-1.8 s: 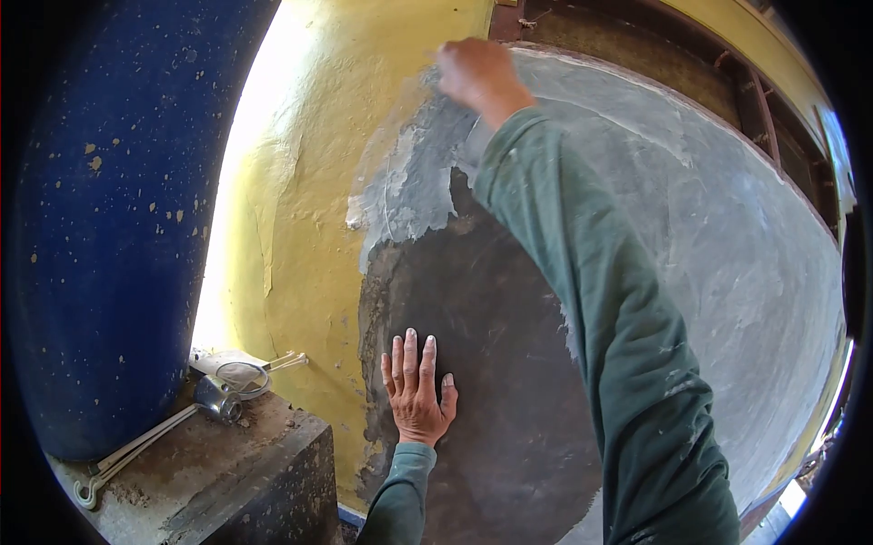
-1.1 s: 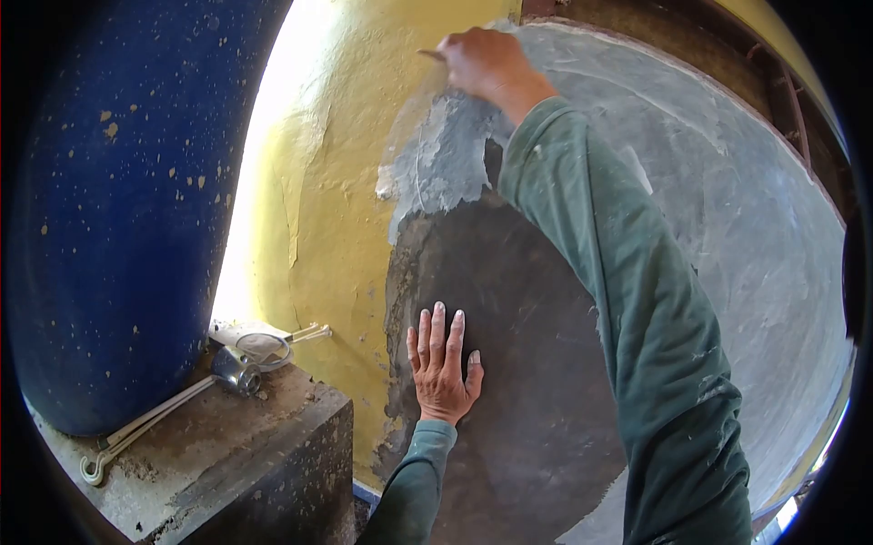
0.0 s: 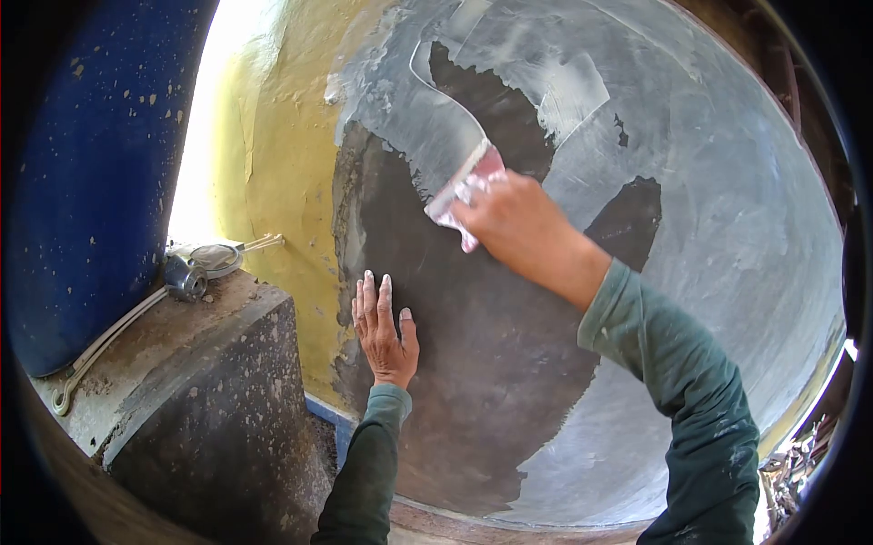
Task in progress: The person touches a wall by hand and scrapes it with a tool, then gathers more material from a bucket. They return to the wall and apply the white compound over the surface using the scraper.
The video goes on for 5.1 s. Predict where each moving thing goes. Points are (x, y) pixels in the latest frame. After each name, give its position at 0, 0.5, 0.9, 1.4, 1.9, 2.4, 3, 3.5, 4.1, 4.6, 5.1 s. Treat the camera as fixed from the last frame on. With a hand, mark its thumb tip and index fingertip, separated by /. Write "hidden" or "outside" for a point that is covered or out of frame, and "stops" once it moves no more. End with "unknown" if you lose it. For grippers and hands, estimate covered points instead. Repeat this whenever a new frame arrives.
red plastic scraper: (465, 188) (526, 233) outside (409, 25) outside (463, 21) outside (394, 11) outside (323, 126) (315, 99)
left hand: (403, 312)/(384, 278) (402, 277)/(384, 238) (402, 256)/(384, 216) stops
right hand: (472, 238)/(472, 219) (552, 272)/(542, 253) (622, 0)/outside (430, 45)/(425, 37) outside (487, 30)/(466, 24) outside (412, 32)/(413, 28) outside (343, 124)/(343, 123) (339, 95)/(335, 95)

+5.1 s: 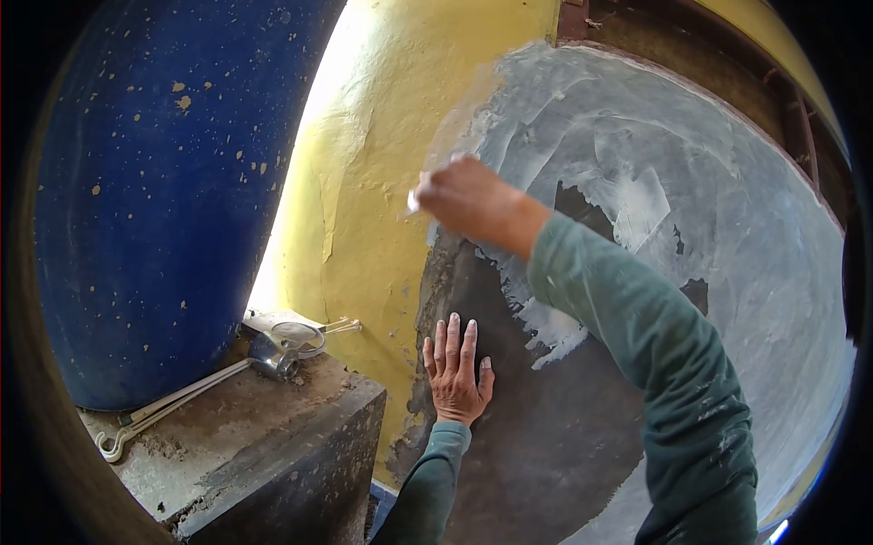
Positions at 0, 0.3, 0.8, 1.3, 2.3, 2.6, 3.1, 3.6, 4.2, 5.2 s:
red plastic scraper: (416, 199) (502, 80) (524, 65) (605, 45) (536, 29) (515, 45) (479, 50) (507, 86) (693, 110) (540, 97)
right hand: (440, 199)/(434, 197) (517, 97)/(492, 86) (533, 73)/(534, 72) (618, 72)/(598, 59) (548, 41)/(536, 29) (532, 54)/(525, 49) (500, 50)/(474, 55) (517, 76)/(506, 72) (719, 115)/(693, 108) (565, 97)/(541, 99)

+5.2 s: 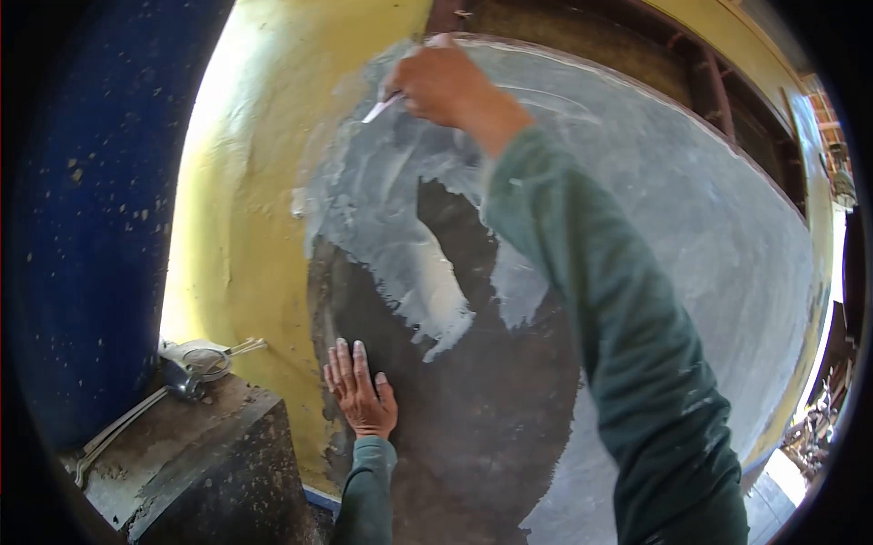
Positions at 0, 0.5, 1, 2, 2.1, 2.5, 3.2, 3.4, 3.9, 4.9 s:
red plastic scraper: (389, 98) (391, 112) (575, 121) (634, 130) (614, 140) (658, 215) (710, 173) (685, 159) (551, 115) (704, 126)
right hand: (413, 93)/(391, 100) (402, 101)/(398, 93) (600, 124)/(579, 121) (648, 148)/(644, 136) (634, 171)/(629, 155) (665, 239)/(652, 212) (708, 182)/(708, 175) (685, 164)/(689, 166) (554, 136)/(557, 132) (700, 117)/(703, 119)

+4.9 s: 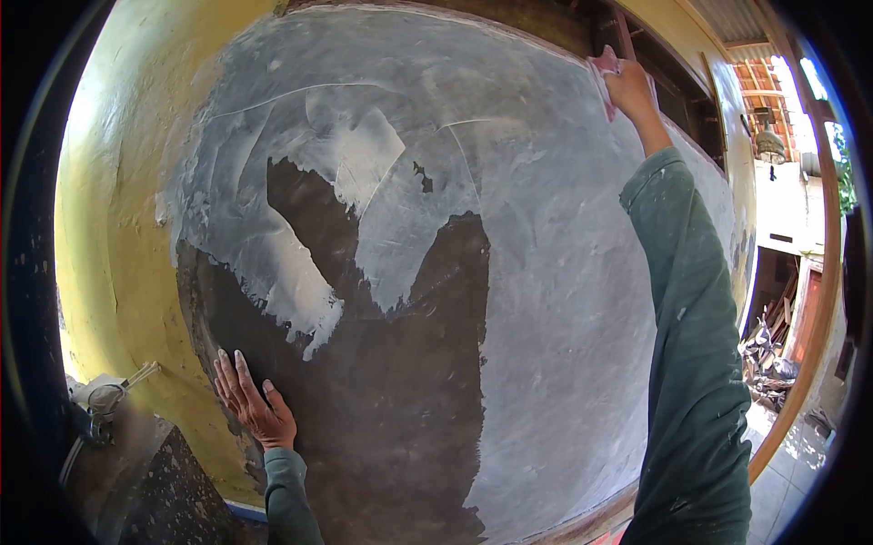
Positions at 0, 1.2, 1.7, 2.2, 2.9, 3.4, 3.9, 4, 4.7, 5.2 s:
red plastic scraper: (606, 76) (431, 36) (153, 129) (326, 102) (473, 233) (472, 311) (488, 368) (487, 353) (526, 347) (582, 127)
right hand: (601, 67)/(605, 70) (434, 53)/(440, 49) (165, 122)/(163, 118) (359, 87)/(339, 91) (496, 253)/(482, 240) (473, 343)/(463, 315) (497, 385)/(492, 364) (499, 369)/(497, 354) (536, 353)/(548, 348) (594, 140)/(596, 113)

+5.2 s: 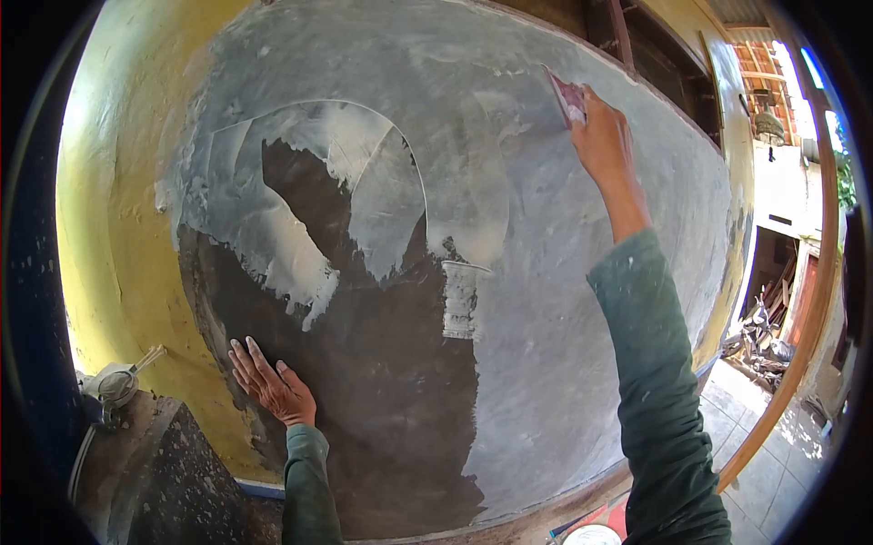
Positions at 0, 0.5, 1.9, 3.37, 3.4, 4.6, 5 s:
red plastic scraper: (567, 99) (485, 141) (573, 213) (479, 346) (474, 356) (436, 337) (546, 153)
right hand: (579, 112)/(582, 86) (511, 155)/(490, 134) (571, 222)/(574, 215) (484, 373)/(474, 348) (479, 382)/(469, 358) (452, 358)/(450, 336) (554, 174)/(554, 161)

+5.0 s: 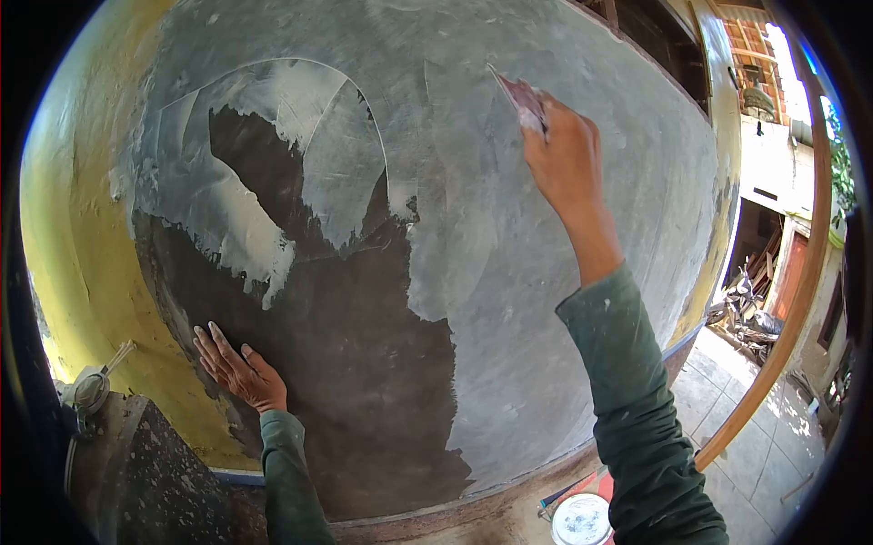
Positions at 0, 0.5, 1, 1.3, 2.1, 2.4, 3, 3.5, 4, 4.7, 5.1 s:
red plastic scraper: (521, 101) (447, 188) (450, 66) (495, 154) (424, 42) (434, 153) (182, 120) (115, 208) (216, 110) (357, 156) (402, 245)
right hand: (530, 123)/(530, 110) (467, 227)/(451, 190) (487, 76)/(481, 72) (532, 168)/(503, 151) (461, 56)/(440, 43) (472, 167)/(422, 155) (216, 90)/(192, 108) (114, 192)/(123, 190) (228, 84)/(228, 78) (399, 162)/(392, 160) (426, 268)/(412, 255)

